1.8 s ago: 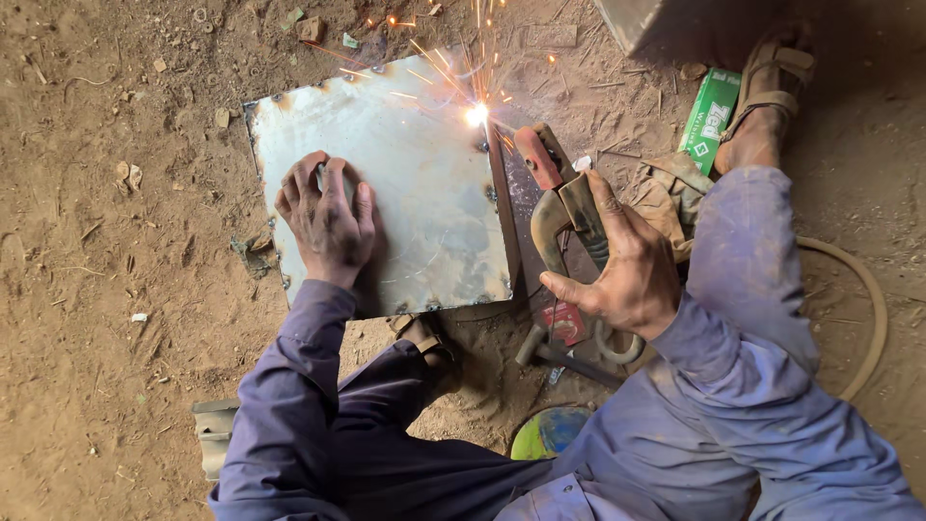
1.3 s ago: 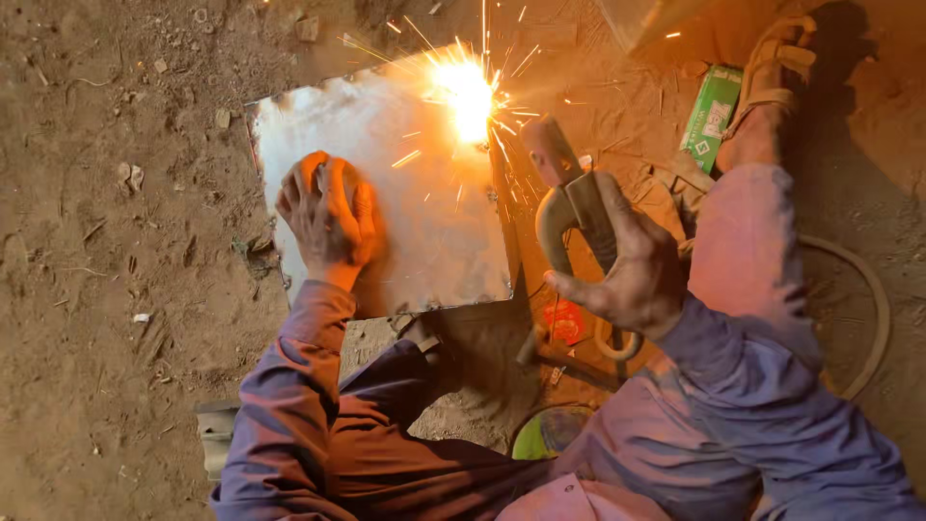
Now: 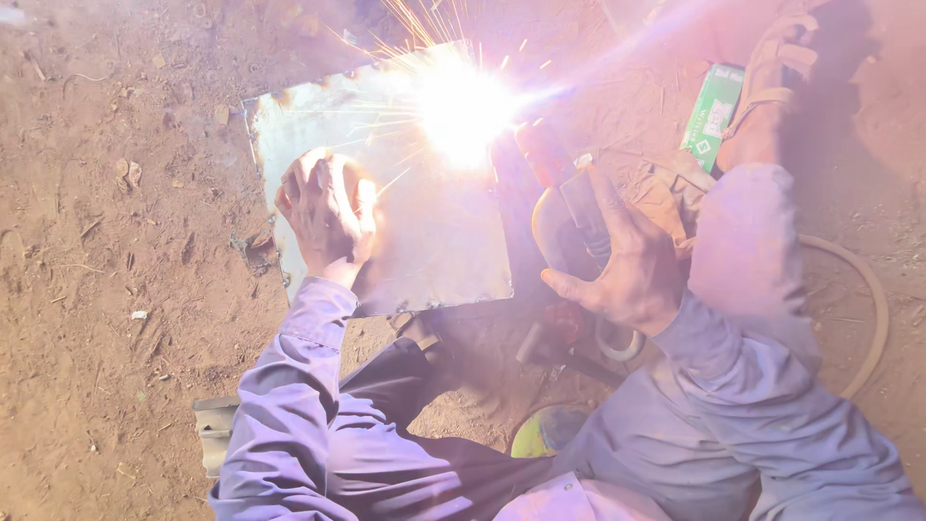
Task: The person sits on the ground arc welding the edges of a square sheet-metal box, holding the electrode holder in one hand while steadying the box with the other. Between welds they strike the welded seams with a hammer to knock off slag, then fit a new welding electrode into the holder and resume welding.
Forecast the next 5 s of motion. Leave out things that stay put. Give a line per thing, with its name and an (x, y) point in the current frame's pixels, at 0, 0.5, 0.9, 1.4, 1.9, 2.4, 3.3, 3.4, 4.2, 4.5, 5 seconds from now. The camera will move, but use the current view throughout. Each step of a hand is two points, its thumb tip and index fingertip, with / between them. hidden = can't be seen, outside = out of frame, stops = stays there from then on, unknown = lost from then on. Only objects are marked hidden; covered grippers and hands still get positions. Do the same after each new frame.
left hand: (367, 189)/(343, 163) (368, 187)/(344, 162) (366, 185)/(341, 159) (368, 185)/(342, 161) (367, 186)/(345, 160) (368, 186)/(342, 160) (367, 185)/(341, 161) (368, 185)/(342, 161) (368, 182)/(343, 155) (359, 184)/(334, 154) (566, 368)/(540, 272)

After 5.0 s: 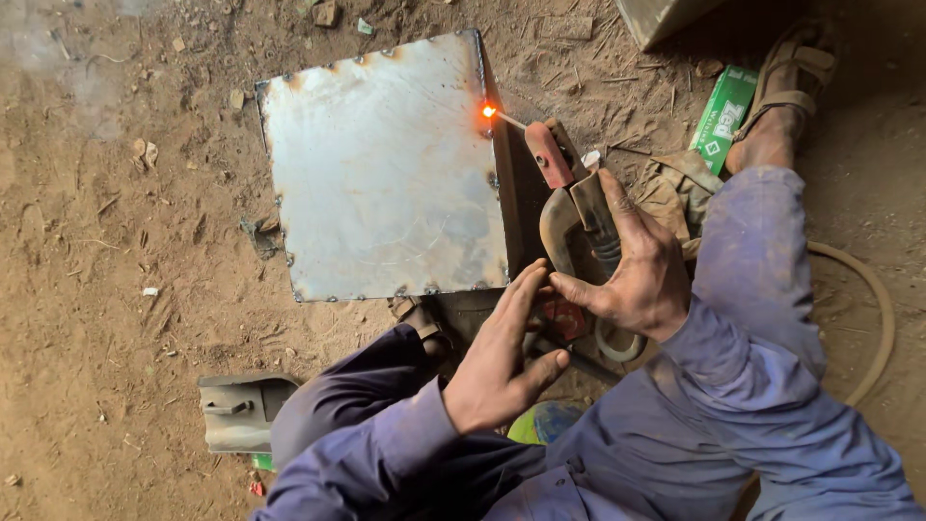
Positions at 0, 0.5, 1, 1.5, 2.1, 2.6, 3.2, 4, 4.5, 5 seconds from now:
right hand: (556, 278)/(608, 168) (551, 277)/(603, 168) (551, 278)/(604, 168) (550, 278)/(600, 168) (549, 281)/(600, 173) (554, 280)/(607, 171) (550, 277)/(601, 166) (555, 279)/(589, 178) (552, 281)/(602, 169) (550, 283)/(600, 168)

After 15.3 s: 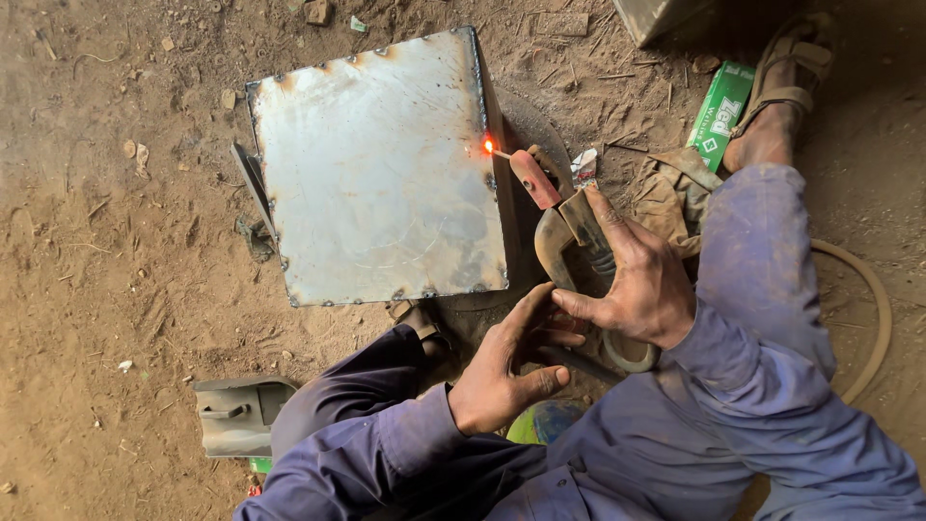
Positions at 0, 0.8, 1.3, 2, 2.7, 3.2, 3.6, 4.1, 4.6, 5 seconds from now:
right hand: (557, 294)/(593, 180) (558, 295)/(598, 181) (557, 300)/(595, 182) (557, 298)/(594, 187) (556, 298)/(592, 181) (556, 302)/(594, 184) (557, 304)/(593, 185) (557, 301)/(593, 192) (567, 303)/(587, 203) (558, 306)/(593, 187)

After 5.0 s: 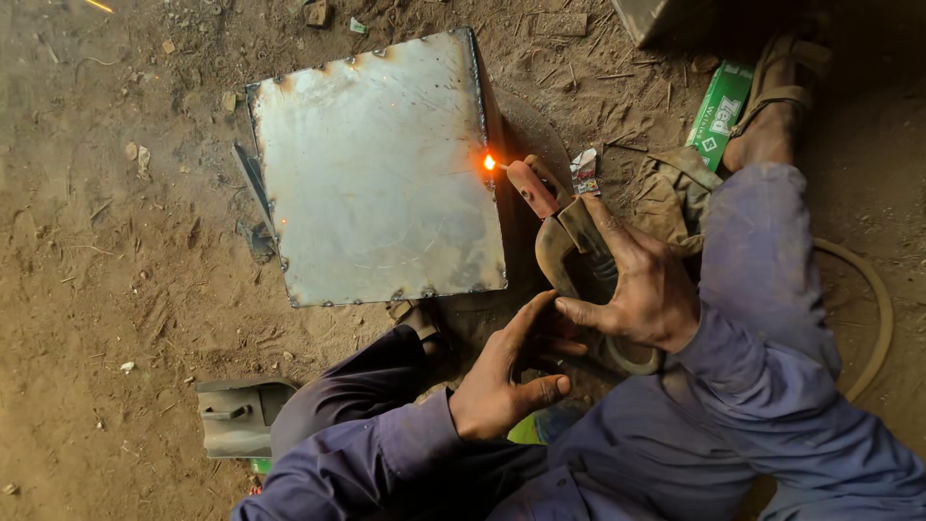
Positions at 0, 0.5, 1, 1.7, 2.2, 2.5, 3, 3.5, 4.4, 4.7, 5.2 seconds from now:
right hand: (558, 305)/(592, 187) (557, 306)/(591, 187) (557, 306)/(590, 190) (557, 308)/(590, 187) (560, 313)/(591, 195) (561, 312)/(593, 194) (559, 314)/(588, 200) (560, 315)/(586, 201) (562, 319)/(591, 200) (562, 317)/(591, 200) (567, 317)/(587, 206)

